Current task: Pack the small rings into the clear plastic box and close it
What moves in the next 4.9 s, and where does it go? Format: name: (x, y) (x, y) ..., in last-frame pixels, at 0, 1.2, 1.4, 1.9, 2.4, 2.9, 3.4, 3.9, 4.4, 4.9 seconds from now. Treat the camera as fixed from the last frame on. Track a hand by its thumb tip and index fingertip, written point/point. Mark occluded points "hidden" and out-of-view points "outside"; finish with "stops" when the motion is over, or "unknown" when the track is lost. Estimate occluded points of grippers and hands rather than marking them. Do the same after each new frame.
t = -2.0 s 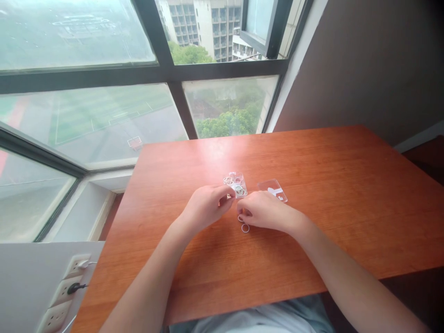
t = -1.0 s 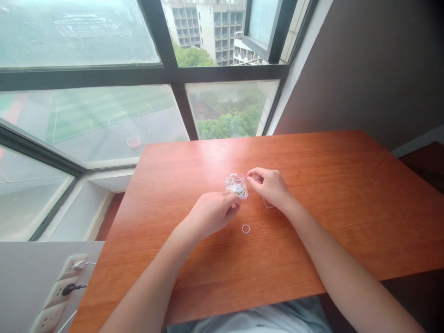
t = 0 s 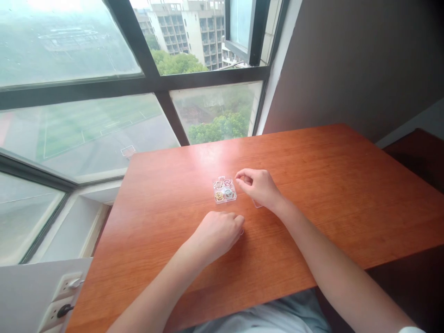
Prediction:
clear plastic box: (224, 190) (224, 190) (224, 190) (224, 190) (224, 190) (231, 195) stops
clear plastic lid with white label: (259, 200) (259, 200) (259, 200) (259, 200) (259, 193) (250, 188) (241, 193) (232, 192) stops
bunch of small colored rings: (224, 191) (224, 191) (224, 191) (224, 191) (224, 191) (231, 196) stops
left hand: (239, 227)/(234, 232) (220, 180)/(221, 181) (216, 183)/(216, 185) (220, 194)/(211, 179) (223, 204)/(218, 179) (230, 210)/(225, 186) (232, 210)/(227, 187) (231, 210)/(227, 187) (235, 208)/(223, 176) (233, 210)/(226, 181)
right hand: (239, 181)/(237, 182) (244, 177)/(242, 177) (245, 177)/(242, 178) (265, 180)/(266, 183) (267, 183)/(267, 185) (254, 178)/(250, 176) (239, 187)/(236, 174) (241, 211)/(234, 176) (232, 207)/(223, 183) (232, 207)/(222, 186)

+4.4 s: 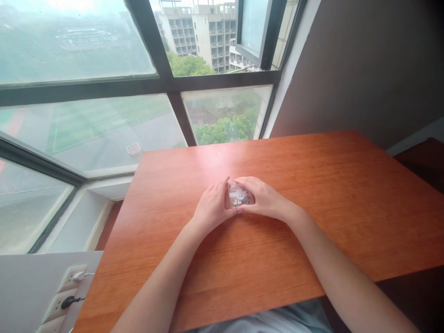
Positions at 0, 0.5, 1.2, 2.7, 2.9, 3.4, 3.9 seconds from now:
clear plastic box: (239, 195) (240, 197) (240, 196) (280, 185) (284, 187) stops
clear plastic lid with white label: (240, 194) (240, 195) (240, 194) (280, 183) (284, 185) stops
bunch of small colored rings: (239, 197) (240, 198) (240, 197) (279, 186) (284, 188) stops
left hand: (242, 210)/(232, 177) (240, 212)/(234, 182) (239, 211)/(237, 187) (224, 195)/(229, 191) (227, 196)/(231, 190) (234, 200)/(230, 205) (234, 200)/(229, 205)
right hand: (240, 209)/(232, 184) (240, 209)/(231, 187) (241, 210)/(231, 187) (275, 193)/(276, 176) (254, 187)/(250, 179) (232, 192)/(235, 204) (231, 193)/(235, 204)

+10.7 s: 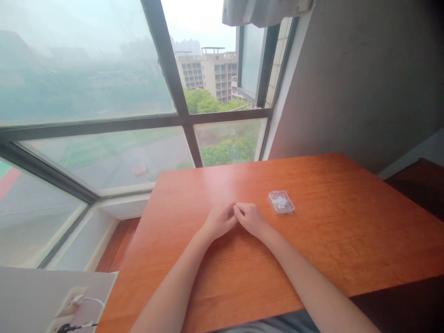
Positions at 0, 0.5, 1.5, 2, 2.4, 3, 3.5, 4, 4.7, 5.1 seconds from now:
clear plastic box: (281, 202) (281, 202) (244, 204) (238, 207) (237, 207) (218, 197) (186, 198) (185, 210) (187, 196) (188, 205)
clear plastic lid with white label: (281, 200) (281, 200) (245, 202) (239, 206) (238, 206) (247, 196) (245, 197) (245, 197) (204, 202) (206, 192)
bunch of small colored rings: (281, 203) (281, 203) (244, 204) (238, 208) (237, 207) (219, 198) (200, 208) stops
left hand: (237, 214)/(236, 217) (237, 214)/(237, 216) (249, 228)/(243, 197) (243, 217)/(239, 198) (247, 221)/(242, 201) (227, 207)/(215, 185) (195, 208)/(187, 185) (193, 210)/(188, 194) (183, 191)/(185, 187) (186, 198)/(190, 193)
right hand: (235, 208)/(237, 219) (235, 209)/(236, 218) (240, 205)/(241, 194) (234, 210)/(236, 194) (235, 208)/(233, 194) (248, 194)/(245, 188) (243, 198)/(241, 190) (243, 198)/(242, 191) (196, 193)/(197, 193) (200, 184)/(201, 184)

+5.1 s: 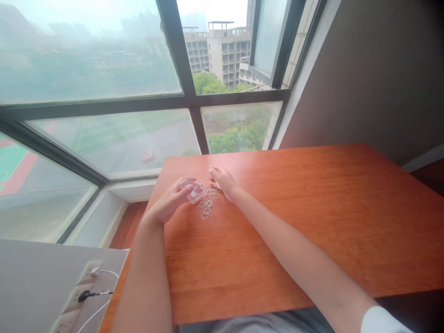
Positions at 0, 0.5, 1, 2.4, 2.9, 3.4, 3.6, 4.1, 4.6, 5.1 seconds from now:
clear plastic box: (195, 192) (183, 182) (226, 189) (224, 184) stops
clear plastic lid with white label: (214, 180) (217, 178) (248, 185) (227, 207) stops
left hand: (193, 186)/(197, 180) (189, 184)/(177, 172) (234, 195)/(222, 176) (232, 193)/(233, 195) (254, 213)/(255, 207) (254, 213)/(255, 208) (254, 214)/(256, 207) (261, 222)/(266, 205) (261, 221)/(266, 208) (260, 221)/(265, 209)
right hand: (207, 171)/(208, 172) (213, 179)/(211, 174) (250, 179)/(245, 175) (245, 203)/(243, 205) (255, 199)/(248, 203) (254, 199)/(248, 203) (254, 198)/(248, 202) (256, 196)/(249, 196) stops

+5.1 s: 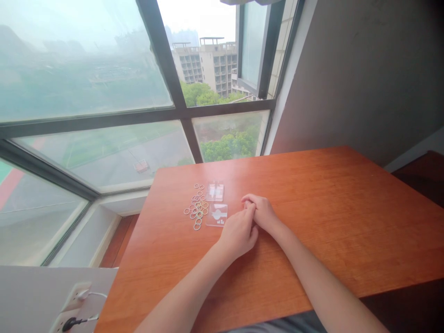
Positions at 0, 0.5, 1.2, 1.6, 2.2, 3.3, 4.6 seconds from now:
clear plastic box: (216, 192) (216, 192) (216, 192) (216, 192) (222, 196) (246, 193) (249, 189)
clear plastic lid with white label: (217, 215) (217, 215) (217, 215) (217, 215) (227, 217) (258, 215) (262, 211)
bunch of small colored rings: (198, 208) (198, 208) (198, 208) (198, 208) (203, 213) (237, 215) (240, 223)
left hand: (253, 228)/(257, 215) (252, 226)/(257, 213) (252, 229)/(257, 211) (196, 189)/(198, 183) (203, 201)/(207, 195) (231, 198)/(234, 196) (239, 212)/(243, 213)
right hand: (248, 203)/(242, 204) (248, 203)/(242, 204) (246, 204)/(241, 204) (233, 207)/(229, 201) (230, 204)/(229, 203) (258, 200)/(254, 201) (267, 199)/(255, 197)

